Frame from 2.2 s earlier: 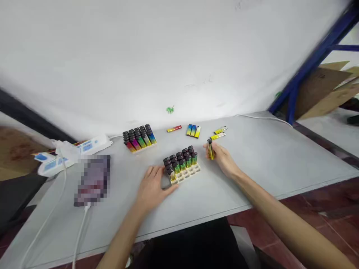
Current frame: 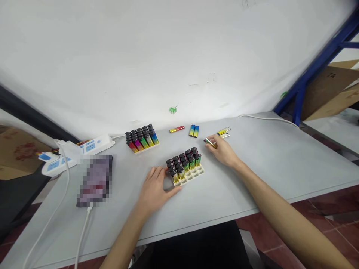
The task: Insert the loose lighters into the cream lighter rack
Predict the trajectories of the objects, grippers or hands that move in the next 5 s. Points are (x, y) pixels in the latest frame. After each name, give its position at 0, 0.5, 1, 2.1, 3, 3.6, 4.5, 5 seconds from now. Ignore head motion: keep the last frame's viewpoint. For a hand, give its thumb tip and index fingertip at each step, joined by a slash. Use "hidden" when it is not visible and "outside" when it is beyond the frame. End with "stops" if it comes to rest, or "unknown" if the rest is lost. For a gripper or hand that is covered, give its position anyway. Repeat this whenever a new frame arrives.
yellow and silver lighter: (209, 142) (216, 143) (213, 145) (206, 148) (188, 170) stops
yellow and silver lighter: (224, 136) (224, 136) (224, 136) (224, 136) (224, 136) (223, 139) (213, 148) (220, 146)
right hand: (206, 145)/(206, 141) (216, 131)/(210, 145) (211, 135)/(215, 150) (205, 144)/(206, 146) (194, 171)/(190, 163) (219, 140)/(221, 145) (211, 139)/(206, 143) (219, 137)/(222, 150)

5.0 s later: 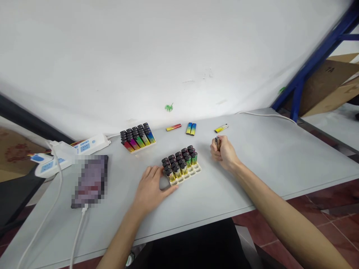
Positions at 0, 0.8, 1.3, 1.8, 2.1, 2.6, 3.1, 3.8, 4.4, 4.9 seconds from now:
yellow and silver lighter: (217, 143) (211, 144) (198, 163) (190, 164) stops
yellow and silver lighter: (221, 129) (221, 129) (221, 129) (221, 129) (221, 129) (221, 131) (208, 135) (215, 139) (216, 139) (205, 146)
right hand: (215, 134)/(219, 148) (211, 134)/(204, 144) (202, 159)/(201, 157) (196, 163)/(199, 160) (197, 158)/(200, 158) (219, 133)/(220, 133) (206, 134)/(201, 140) (213, 129)/(218, 145) (213, 130)/(219, 145) (205, 137)/(202, 145)

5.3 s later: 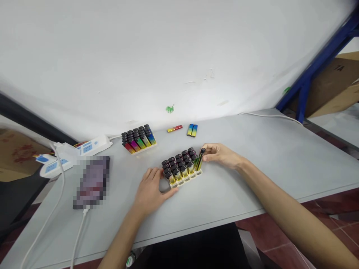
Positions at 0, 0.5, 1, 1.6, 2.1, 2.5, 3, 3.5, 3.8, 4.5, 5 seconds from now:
blue and yellow lighter: (195, 131) (195, 131) (195, 131) (192, 129) (190, 126) (207, 141) (214, 140) (217, 140) (216, 140) (206, 162) (174, 182)
right hand: (202, 159)/(201, 156) (198, 171)/(199, 163) (201, 142)/(204, 148) (183, 129)/(194, 122) (184, 127)/(186, 125) (206, 133)/(202, 138) (215, 129)/(214, 146) (217, 129)/(218, 145) (215, 133)/(218, 146) (203, 162)/(206, 155) (175, 189)/(171, 182)

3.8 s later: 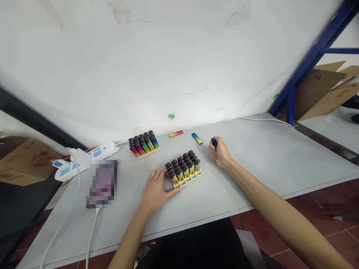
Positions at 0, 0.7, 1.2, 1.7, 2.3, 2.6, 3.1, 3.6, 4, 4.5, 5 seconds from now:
blue and yellow lighter: (214, 143) (205, 161) (177, 181) (176, 184) (174, 181) stops
red and yellow lighter: (176, 134) (176, 134) (176, 134) (176, 134) (177, 135) (189, 139) (208, 147) (207, 147) (205, 148) (206, 148) (182, 177)
right hand: (213, 137)/(216, 148) (202, 161)/(204, 156) (179, 187)/(174, 181) (174, 179)/(186, 182) (181, 136)/(181, 136) (186, 135)/(190, 136) (205, 138)/(208, 150) (205, 138)/(207, 151) (204, 138)/(203, 152) (205, 145)/(206, 146) (184, 183)/(182, 177)

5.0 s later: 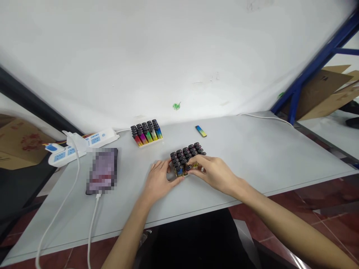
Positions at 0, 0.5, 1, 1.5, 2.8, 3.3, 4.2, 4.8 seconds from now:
blue and yellow lighter: (201, 131) (201, 131) (201, 131) (205, 132) (212, 136) (209, 136) (193, 165) (192, 166)
left hand: (183, 177)/(175, 167) (183, 176)/(175, 167) (182, 176)/(174, 168) (182, 176)/(172, 170) (182, 176)/(172, 170) (182, 176)/(173, 168) (182, 176)/(174, 164) (182, 176)/(172, 157)
right hand: (190, 172)/(189, 167) (188, 172)/(188, 165) (200, 134)/(201, 131) (208, 132)/(202, 136) (211, 129)/(213, 141) (210, 128)/(205, 139) (194, 169)/(192, 161) (198, 155)/(207, 159)

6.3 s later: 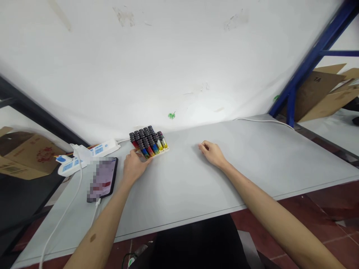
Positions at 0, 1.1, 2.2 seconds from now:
left hand: (152, 157)/(140, 151) (183, 161)/(185, 158) (128, 144)/(112, 145)
right hand: (199, 145)/(203, 152) (207, 143)/(211, 139) (209, 144)/(212, 140)

